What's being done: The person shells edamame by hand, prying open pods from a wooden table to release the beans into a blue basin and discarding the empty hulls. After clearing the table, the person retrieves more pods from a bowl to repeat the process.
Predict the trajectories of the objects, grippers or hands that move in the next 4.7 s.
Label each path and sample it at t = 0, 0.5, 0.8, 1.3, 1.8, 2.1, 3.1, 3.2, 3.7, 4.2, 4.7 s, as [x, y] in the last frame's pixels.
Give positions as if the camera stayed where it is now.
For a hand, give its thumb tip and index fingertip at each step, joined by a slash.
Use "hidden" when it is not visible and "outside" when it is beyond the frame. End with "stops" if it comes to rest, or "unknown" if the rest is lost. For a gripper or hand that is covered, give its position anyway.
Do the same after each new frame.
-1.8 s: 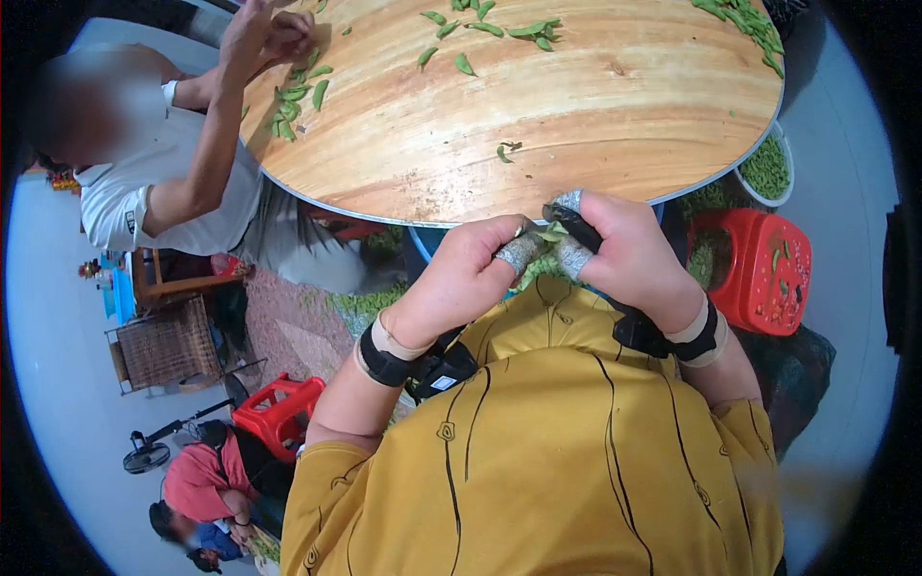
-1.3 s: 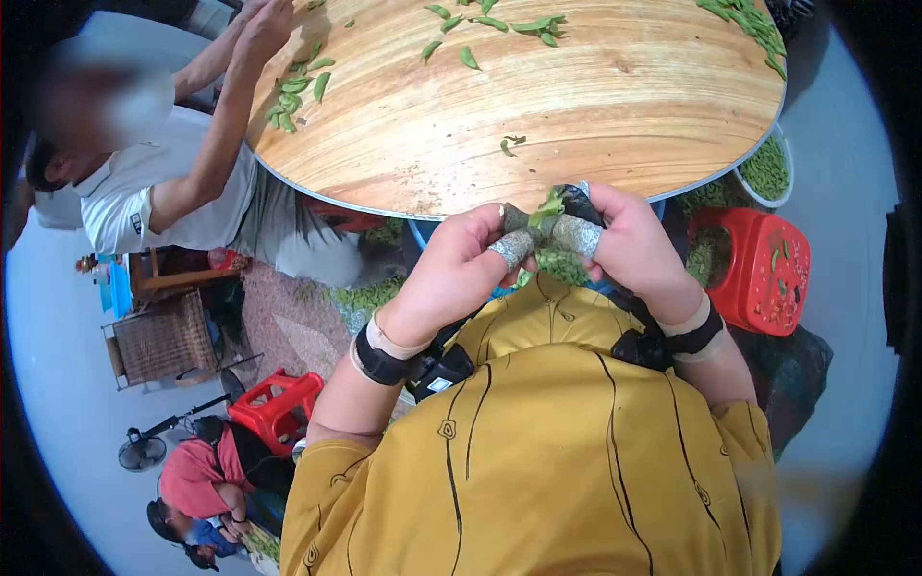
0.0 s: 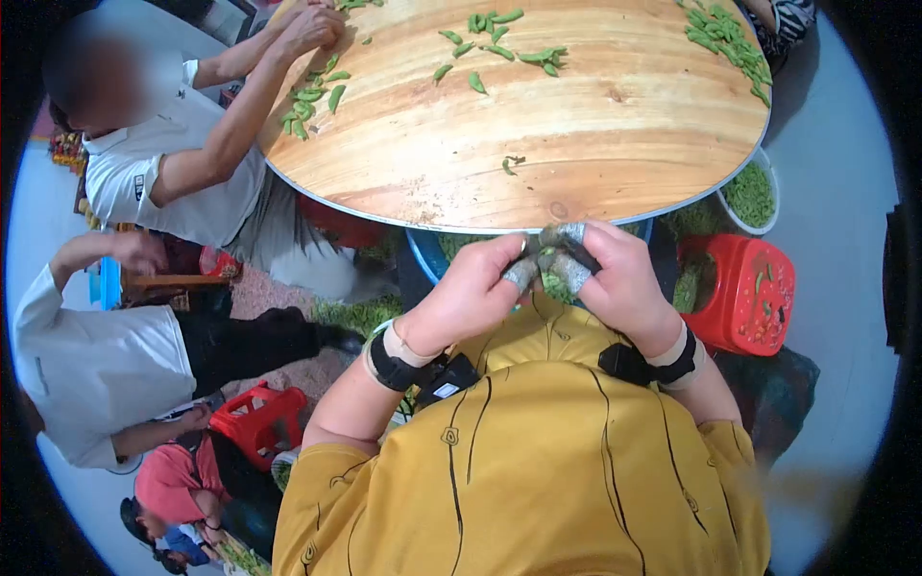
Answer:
small black-handled knife: [576, 249] [595, 264] [622, 259] [636, 250] outside hidden hidden hidden hidden [568, 3] [581, 39]
green edamame pod: [545, 255] [530, 197] [544, 142] hidden hidden hidden hidden hidden hidden hidden hidden
bunch of edamame pods: hidden hidden hidden outside outside outside outside outside [502, 66] [501, 91] [501, 91]
left hand: [525, 275]/[540, 267] [515, 225]/[521, 197] [570, 182]/[571, 161] [380, 287]/[374, 278] [446, 186]/[429, 150] [446, 181]/[428, 142] [438, 180]/[423, 146] [439, 184]/[426, 154] [437, 179]/[424, 146] [433, 182]/[419, 153] [432, 187]/[419, 160]
right hand: [571, 264]/[571, 246] [583, 273]/[591, 259] [611, 268]/[617, 254] [622, 260]/[619, 244] [586, 5]/[577, 12] outside outside outside [508, 29]/[484, 22] [557, 14]/[555, 10] [572, 49]/[568, 34]

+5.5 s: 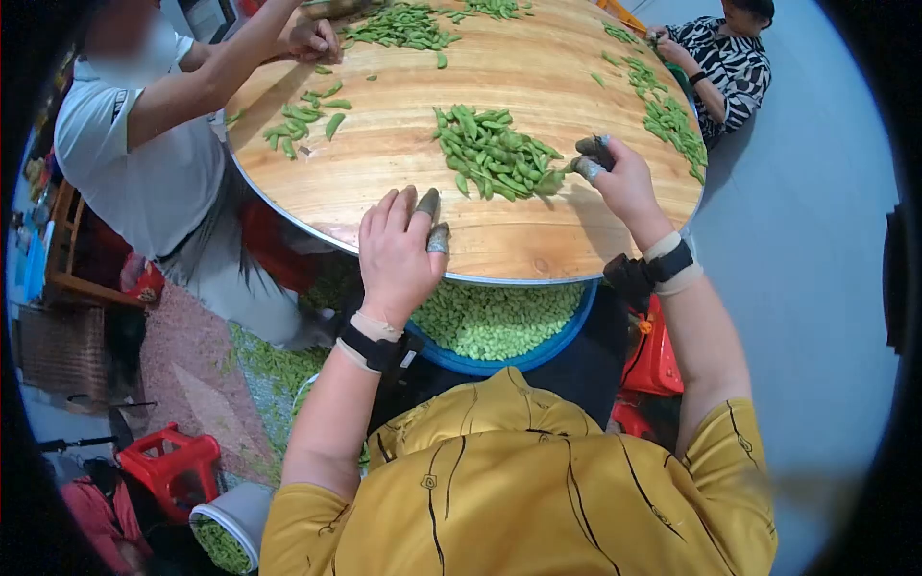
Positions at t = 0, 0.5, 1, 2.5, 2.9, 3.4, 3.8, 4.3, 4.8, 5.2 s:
small black-handled knife: [598, 153] [587, 226] [543, 327] [547, 325] [545, 327] [593, 212] [573, 267] [567, 276] [557, 282] [568, 293]
green edamame pod: [568, 168] [540, 254] [514, 315] [528, 326] [409, 373] hidden hidden hidden hidden hidden
green edamame pod: hidden hidden [563, 208] [563, 208] [563, 208] [569, 227] [563, 283] [534, 267] [537, 279] [537, 293]
left hand: [434, 237]/[427, 206] [526, 273]/[524, 254] [507, 328]/[517, 325] [530, 329]/[529, 345] [408, 377]/[390, 380] [503, 318]/[501, 299] [555, 291]/[563, 267] [531, 275]/[539, 265] [528, 286]/[529, 282] [525, 279]/[543, 280]
right hand: [579, 162]/[580, 148] [559, 242]/[551, 223] [544, 346]/[524, 320] [539, 342]/[543, 329] [547, 333]/[542, 318] [578, 227]/[580, 231] [574, 277]/[565, 281] [577, 302]/[552, 265] [560, 294]/[537, 275] [558, 305]/[545, 280]

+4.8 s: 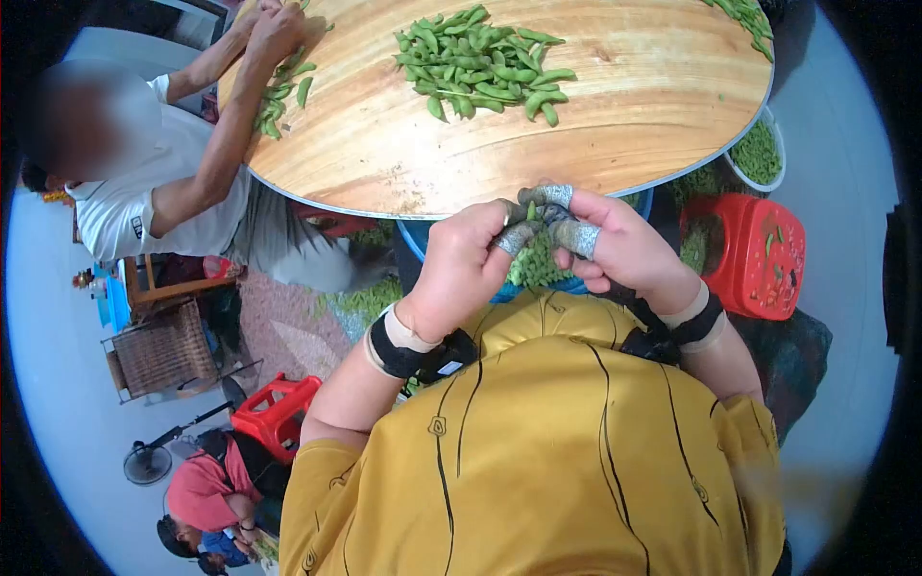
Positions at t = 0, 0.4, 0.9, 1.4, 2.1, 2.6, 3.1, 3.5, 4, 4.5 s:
small black-handled knife: [556, 215] [560, 234] [553, 223] [568, 95] [593, 156] [566, 189] [556, 209] [558, 222] [554, 239] [555, 234]
green edamame pod: [530, 212] [521, 236] [531, 246] hidden hidden hidden hidden hidden hidden hidden
green edamame pod: [549, 114] [549, 114] [549, 114] [550, 112] [534, 167] [532, 186] [529, 219] [516, 217] [529, 247] [518, 251]
left hand: [516, 224]/[520, 218] [500, 222]/[533, 216] [528, 232]/[531, 237] [394, 306]/[379, 287] [520, 195]/[527, 189] [513, 220]/[517, 201] [518, 237]/[513, 222] [509, 233]/[525, 250] [507, 278]/[544, 269] [501, 284]/[518, 278]
right hand: [558, 231]/[529, 207] [549, 250]/[523, 222] [545, 247]/[545, 217] [568, 107]/[569, 90] [578, 184]/[563, 153] [561, 204]/[528, 172] [556, 226]/[529, 215] [562, 247]/[531, 226] [553, 261]/[555, 235] [550, 258]/[550, 238]

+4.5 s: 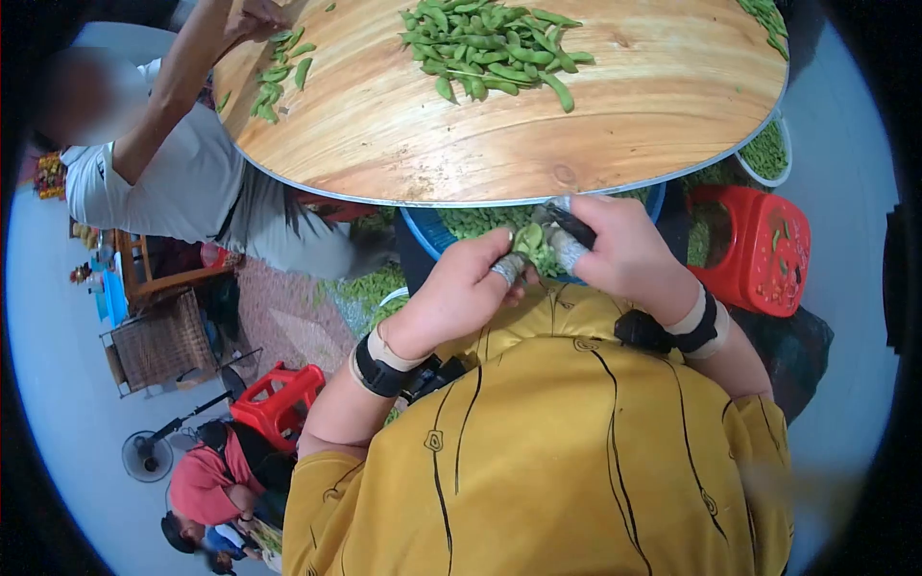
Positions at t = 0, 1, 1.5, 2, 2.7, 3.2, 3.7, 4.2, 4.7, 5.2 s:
small black-handled knife: [572, 225] [592, 201] [590, 213] [590, 228] [601, 230] [594, 203] [605, 201] [589, 206] [585, 208] [583, 214]
green edamame pod: [530, 240] [549, 222] [552, 229] [550, 239] [549, 239] [570, 253] [561, 250] [575, 248] [567, 250] [547, 224]
left hand: [514, 276]/[531, 270] [524, 255]/[521, 240] [536, 257]/[544, 260] [528, 270]/[542, 263] [518, 243]/[533, 265] [524, 277]/[530, 267] [543, 246]/[552, 246] [543, 266]/[542, 260] [541, 255]/[548, 228] [528, 223]/[538, 205]
right hand: [566, 250]/[566, 228] [575, 239]/[555, 200] [568, 244]/[558, 231] [566, 260]/[553, 245] [566, 247]/[562, 220] [573, 226]/[568, 236] [571, 230]/[560, 221] [582, 235]/[568, 236] [568, 233]/[558, 236] [567, 243]/[550, 224]

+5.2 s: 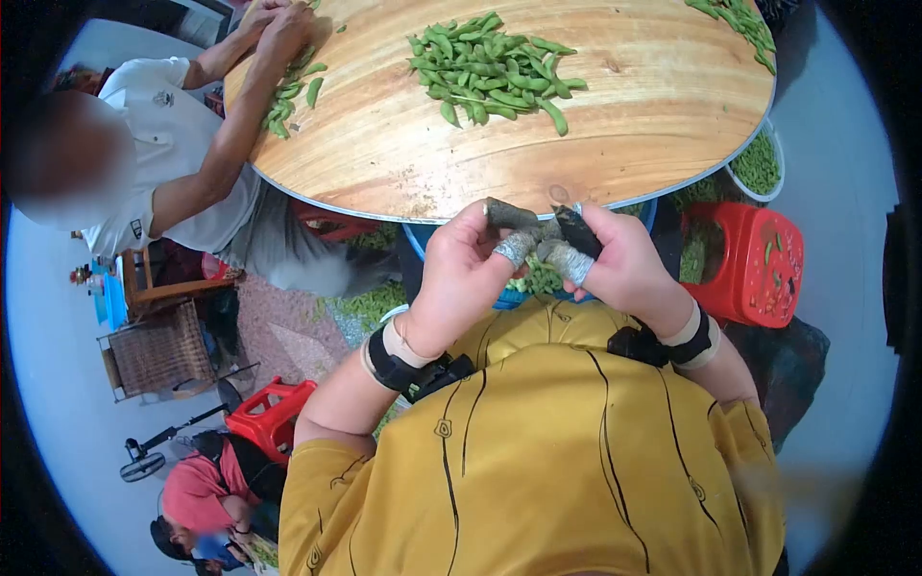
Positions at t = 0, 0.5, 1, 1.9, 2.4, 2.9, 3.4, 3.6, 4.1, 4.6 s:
small black-handled knife: [576, 230] [582, 216] [561, 236] [742, 243] [560, 117] [607, 127] [587, 186] [580, 195] [571, 192] [570, 199]
long green edamame pod: [555, 115] [555, 115] [555, 115] [555, 115] [556, 110] [563, 164] [538, 181] [542, 181] [546, 192] [536, 186]
thin plant stem: [497, 78] [497, 78] [497, 78] [497, 79] [487, 147] hidden hidden hidden hidden hidden
left hand: [525, 240]/[534, 223] [537, 244]/[543, 220] [517, 260]/[527, 219] [485, 126]/[492, 111] [456, 181]/[461, 154] [412, 279]/[412, 246] [531, 211]/[541, 212] [535, 210]/[546, 204] [532, 216]/[538, 224] [525, 214]/[533, 215]
right hand: [561, 257]/[546, 240] [558, 239]/[551, 233] [546, 260]/[548, 239] [736, 249]/[744, 234] [569, 130]/[575, 114] [585, 146]/[583, 143] [584, 214]/[563, 183] [588, 225]/[553, 181] [577, 207]/[541, 189] [566, 214]/[537, 196]

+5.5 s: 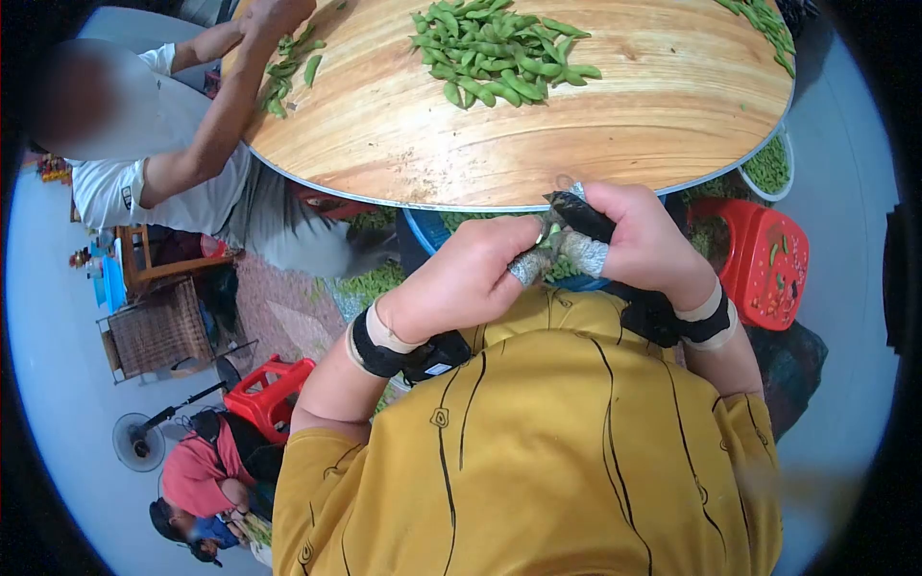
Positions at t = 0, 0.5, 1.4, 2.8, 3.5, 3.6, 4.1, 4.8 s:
small black-handled knife: [582, 217] [589, 206] [581, 207] [574, 181] [559, 206] [563, 214] [673, 259] [625, 250]
long green edamame pod: [553, 233] [539, 226] [535, 219] [535, 199] [518, 198] [517, 206] [513, 265] hidden
left hand: [534, 263]/[539, 253] [523, 249]/[543, 247] [515, 196]/[528, 223] [522, 225]/[540, 220] [500, 232]/[524, 207] [503, 233]/[529, 211] [487, 273]/[507, 265] [491, 259]/[497, 244]
right hand: [559, 244]/[556, 222] [563, 230]/[557, 215] [553, 224]/[545, 208] [564, 216]/[550, 206] [549, 235]/[556, 212] [547, 240]/[557, 219] [648, 271]/[644, 257] [610, 259]/[616, 245]

